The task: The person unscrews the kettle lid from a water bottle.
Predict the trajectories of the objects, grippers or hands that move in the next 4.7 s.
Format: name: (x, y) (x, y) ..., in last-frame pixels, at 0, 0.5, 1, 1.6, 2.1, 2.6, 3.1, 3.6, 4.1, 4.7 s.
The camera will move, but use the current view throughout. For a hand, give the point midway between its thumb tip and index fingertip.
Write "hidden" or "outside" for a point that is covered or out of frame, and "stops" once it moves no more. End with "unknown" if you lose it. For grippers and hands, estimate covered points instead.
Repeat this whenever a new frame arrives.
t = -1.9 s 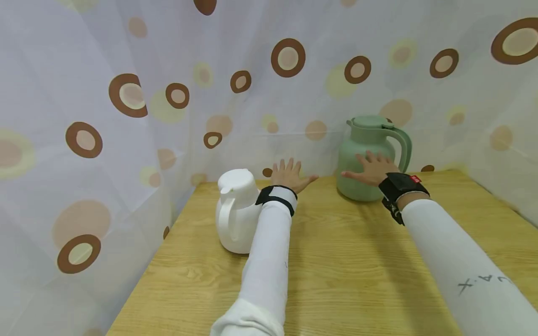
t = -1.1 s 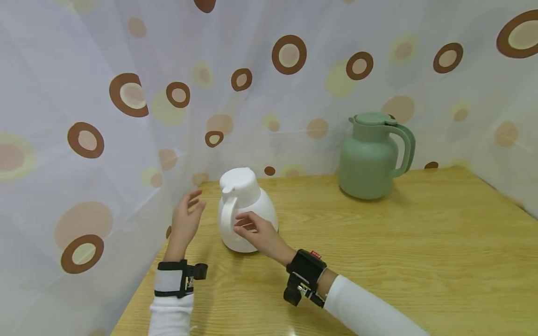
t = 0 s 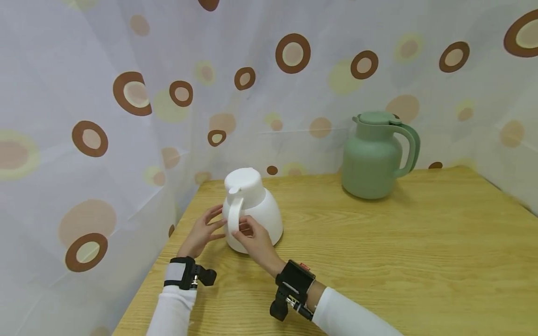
white thermos jug: (251, 216) (258, 220) (265, 225) (273, 227) (281, 229) (285, 230) stops
white screw lid: (243, 179) (250, 182) (259, 184) (266, 186) (275, 188) stops
left hand: (233, 210) (239, 214) (246, 217) (253, 220) (261, 222) (265, 223) (266, 223) (270, 225) (287, 233) (289, 236)
right hand: (241, 225) (250, 229) (258, 234) (270, 238) (280, 241) (285, 242) (286, 241) (295, 193) (276, 192) (276, 195)

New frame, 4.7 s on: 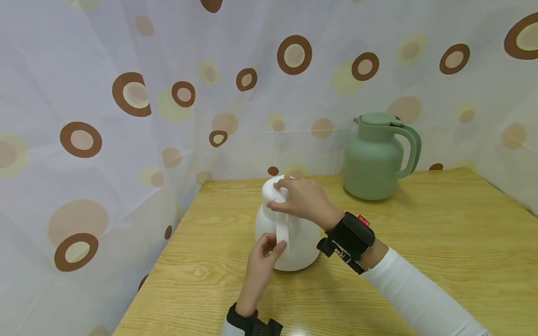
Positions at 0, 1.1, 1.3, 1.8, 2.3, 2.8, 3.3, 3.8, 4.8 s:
right hand: (278, 195) (280, 194) (280, 193) (281, 194) (286, 195) (289, 193) (285, 191) (268, 189) (271, 194)

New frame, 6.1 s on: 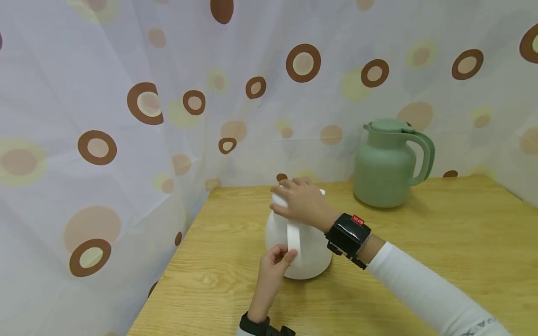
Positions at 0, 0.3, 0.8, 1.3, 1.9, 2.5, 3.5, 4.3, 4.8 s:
right hand: (277, 197) (278, 199) (280, 202) (277, 196) (278, 200) (278, 196) (282, 201) (286, 197) (288, 199)

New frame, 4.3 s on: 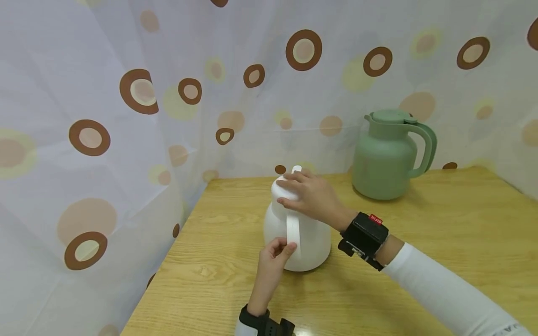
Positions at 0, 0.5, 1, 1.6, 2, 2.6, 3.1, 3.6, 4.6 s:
right hand: (284, 190) (287, 193) (289, 194) (286, 195) (290, 197) (297, 197) (287, 194) (288, 195) (292, 197)

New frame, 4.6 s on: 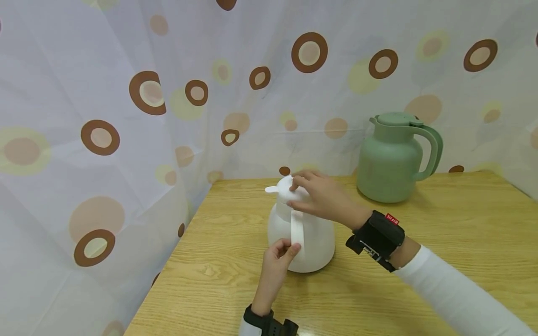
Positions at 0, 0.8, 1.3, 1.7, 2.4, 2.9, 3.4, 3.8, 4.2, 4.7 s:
right hand: (297, 197) (295, 194) (304, 196) (294, 195) (293, 196) (293, 198) (298, 196) (307, 192) (292, 191) (285, 189)

